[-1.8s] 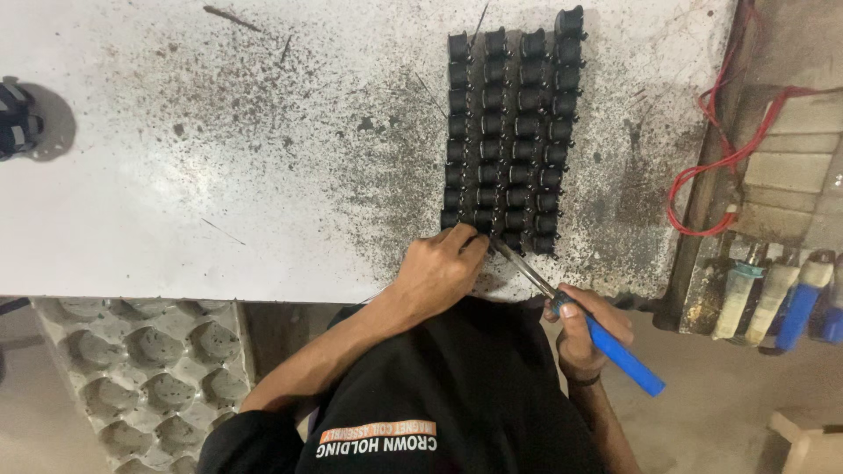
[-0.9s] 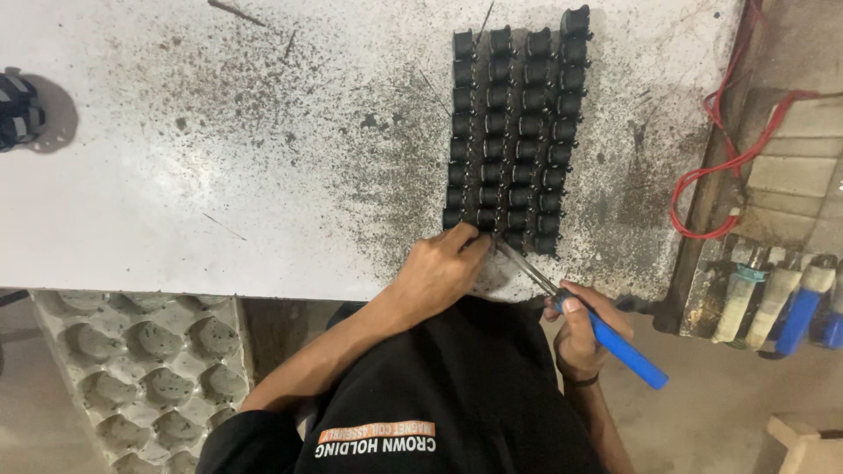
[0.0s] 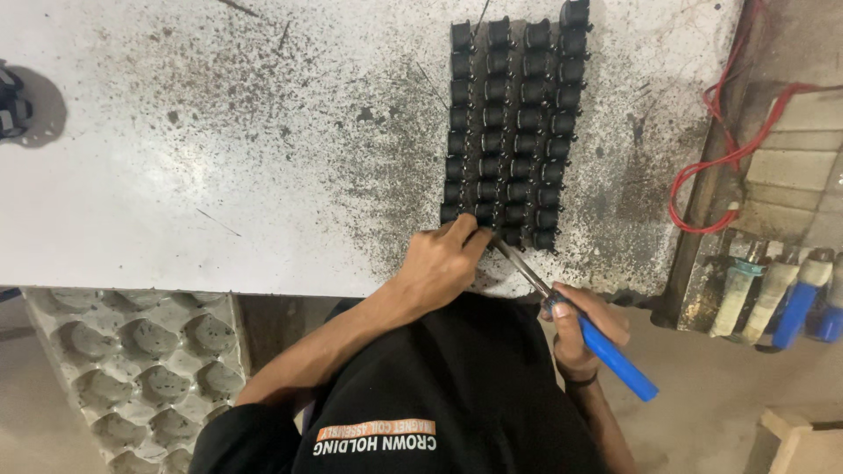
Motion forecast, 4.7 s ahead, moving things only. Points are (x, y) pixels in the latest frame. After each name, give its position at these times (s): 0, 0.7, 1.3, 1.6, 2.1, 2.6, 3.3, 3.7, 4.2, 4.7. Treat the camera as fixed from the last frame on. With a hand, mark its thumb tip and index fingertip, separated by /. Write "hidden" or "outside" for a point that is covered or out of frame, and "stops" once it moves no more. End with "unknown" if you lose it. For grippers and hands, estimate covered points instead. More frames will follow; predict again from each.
blue-handled soldering iron: (578, 324) (661, 295) (836, 410) outside outside stops
blue soldering iron with cream tape collar: (809, 283) (809, 283) (809, 283) (809, 283) (805, 331) (699, 309) (819, 285) stops
cream-handled soldering iron: (776, 283) (776, 283) (776, 283) (776, 283) (776, 283) (776, 283) (756, 274) (670, 329) (635, 209) (621, 92)
short piece of solder wire: hidden (447, 242) (564, 319) (563, 318) hidden hidden (561, 293) (606, 329) hidden hidden
left hand: (468, 251)/(483, 231) (433, 223)/(441, 210) (548, 320)/(560, 310) (548, 318)/(559, 311) (547, 302)/(560, 294) (582, 311)/(595, 306) (553, 292)/(562, 287) (593, 327)/(606, 326) (607, 236)/(625, 232) outside
right hand: (561, 302)/(559, 283) (664, 289)/(638, 268) (827, 410)/(802, 388) outside (752, 330)/(774, 342) (656, 317)/(681, 318) (732, 284)/(756, 284) (638, 330)/(667, 330) (627, 253)/(644, 184) (635, 100)/(629, 78)

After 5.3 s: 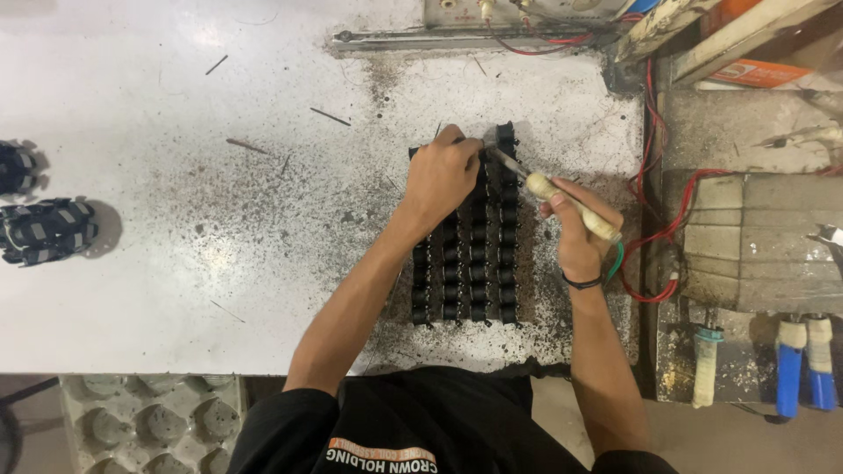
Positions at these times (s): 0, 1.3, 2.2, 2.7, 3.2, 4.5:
cream-handled soldering iron: (551, 192) (554, 188) (555, 209) (565, 208) (559, 208) (561, 231)
left hand: (471, 156)/(478, 147) (474, 153)/(476, 150) (474, 175)/(480, 166) (474, 172)/(480, 167) (477, 170)/(478, 169) (483, 192)/(482, 190)
right hand: (559, 195)/(557, 179) (568, 193)/(559, 180) (572, 211)/(565, 197) (585, 210)/(573, 197) (578, 212)/(566, 198) (580, 234)/(572, 219)

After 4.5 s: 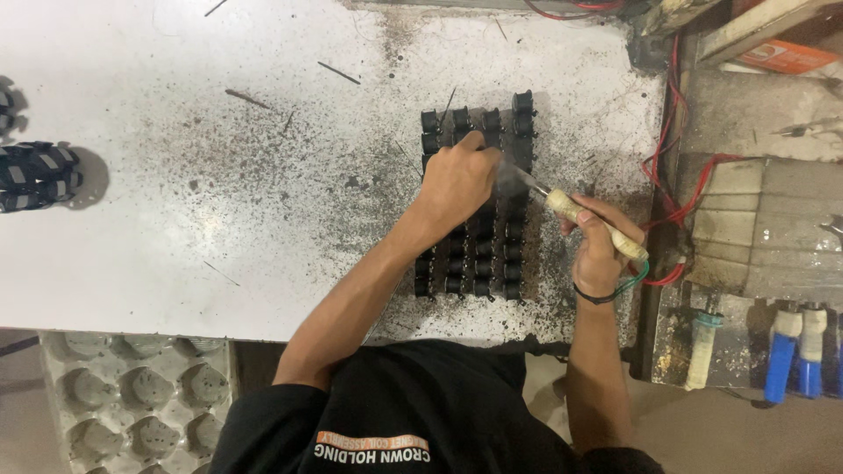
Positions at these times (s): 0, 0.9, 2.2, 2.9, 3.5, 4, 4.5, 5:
cream-handled soldering iron: (570, 209) (576, 207) (578, 235) (597, 236) (572, 259) (571, 258) (570, 261) (566, 263)
left hand: (490, 167)/(490, 164) (487, 161)/(493, 150) (485, 193)/(494, 183) (491, 185)/(493, 172) (484, 214)/(493, 203) (482, 210)/(496, 199) (483, 210)/(496, 200) (484, 213)/(493, 206)
right hand: (587, 215)/(580, 200) (595, 213)/(586, 198) (593, 245)/(586, 226) (619, 248)/(611, 230) (590, 265)/(580, 249) (593, 264)/(583, 248) (588, 272)/(581, 254) (583, 276)/(579, 256)

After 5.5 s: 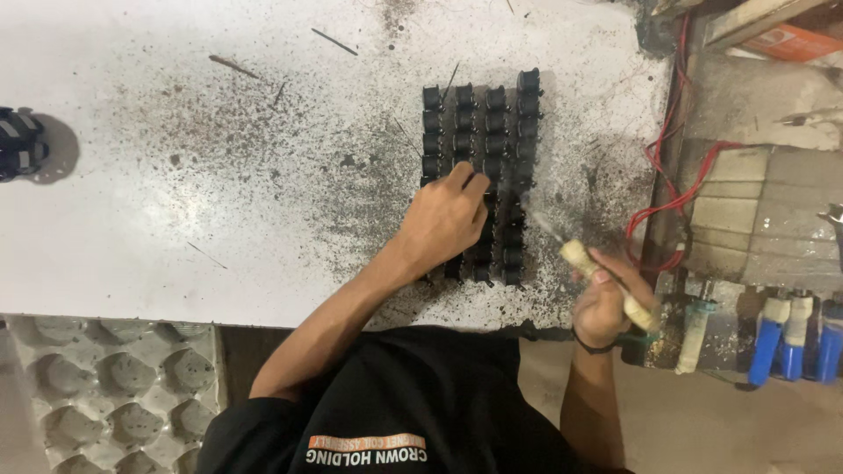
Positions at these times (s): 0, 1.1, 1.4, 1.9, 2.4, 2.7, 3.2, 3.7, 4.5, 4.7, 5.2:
cream-handled soldering iron: (582, 262) (562, 273) (554, 274) (561, 293) (562, 286) (558, 289) (559, 289) (561, 311) stops
left hand: (479, 204)/(480, 193) (478, 220)/(492, 208) (479, 215)/(487, 208) (474, 248)/(485, 231) (480, 247)/(490, 231) (478, 246)/(489, 230) (480, 244)/(486, 231) (474, 271)/(489, 249) stops
right hand: (606, 270)/(603, 256) (581, 285)/(577, 266) (572, 287)/(569, 267) (575, 309)/(569, 287) (583, 296)/(577, 279) (577, 302)/(572, 281) (572, 301)/(568, 280) (576, 327)/(572, 304) (586, 321)/(578, 301) (587, 326)/(579, 304) (579, 327)/(571, 304)

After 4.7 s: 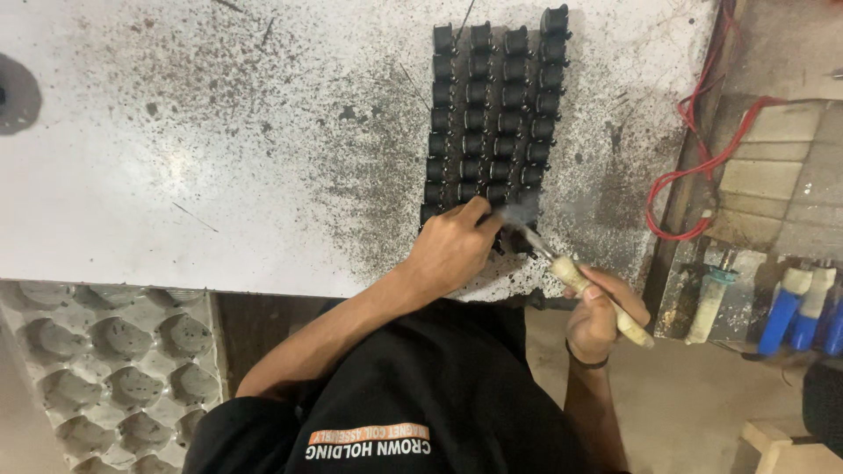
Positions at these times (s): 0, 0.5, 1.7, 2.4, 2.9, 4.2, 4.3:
cream-handled soldering iron: (574, 276) (570, 280) (564, 300) (563, 302) (563, 303) (602, 301) (599, 302)
left hand: (484, 238)/(498, 216) (482, 235)/(496, 217) (485, 264)/(495, 237) (477, 257)/(491, 239) (482, 260)/(495, 236) (506, 269)/(520, 246) (502, 272)/(516, 251)
right hand: (596, 295)/(590, 273) (590, 296)/(582, 272) (583, 316)/(577, 291) (577, 320)/(575, 298) (585, 315)/(581, 297) (614, 303)/(610, 293) (615, 307)/(610, 296)

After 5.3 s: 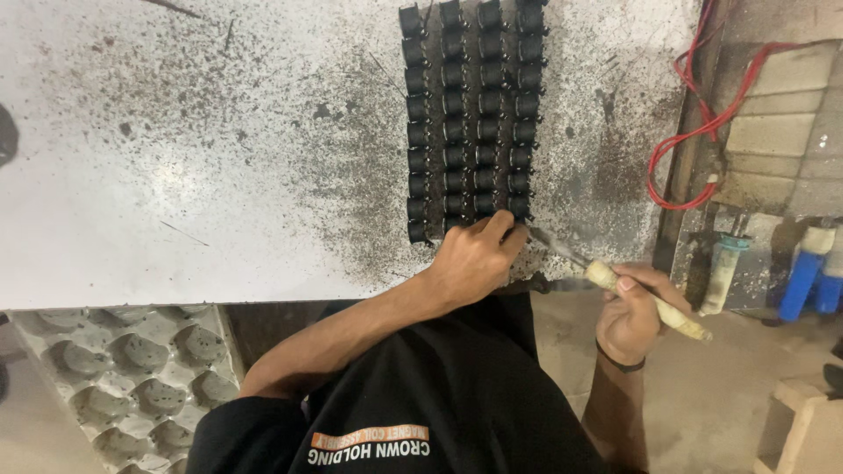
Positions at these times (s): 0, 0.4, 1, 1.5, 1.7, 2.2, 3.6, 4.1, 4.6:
cream-handled soldering iron: (611, 279) (628, 266) (613, 256) (620, 260) (623, 260) (637, 258) (614, 242) (621, 238) (636, 232)
left hand: (503, 245)/(516, 229) (500, 242)/(516, 214) (507, 233)/(522, 207) (502, 236)/(518, 208) (505, 234)/(516, 216) (505, 229)/(518, 208) (506, 210)/(521, 187) (506, 212)/(520, 189) (509, 209)/(528, 184)
right hand: (631, 287)/(627, 274) (652, 271)/(649, 260) (632, 261)/(626, 251) (638, 263)/(642, 254) (642, 265)/(637, 257) (663, 262)/(654, 255) (636, 245)/(634, 235) (641, 244)/(638, 234) (664, 235)/(657, 224)

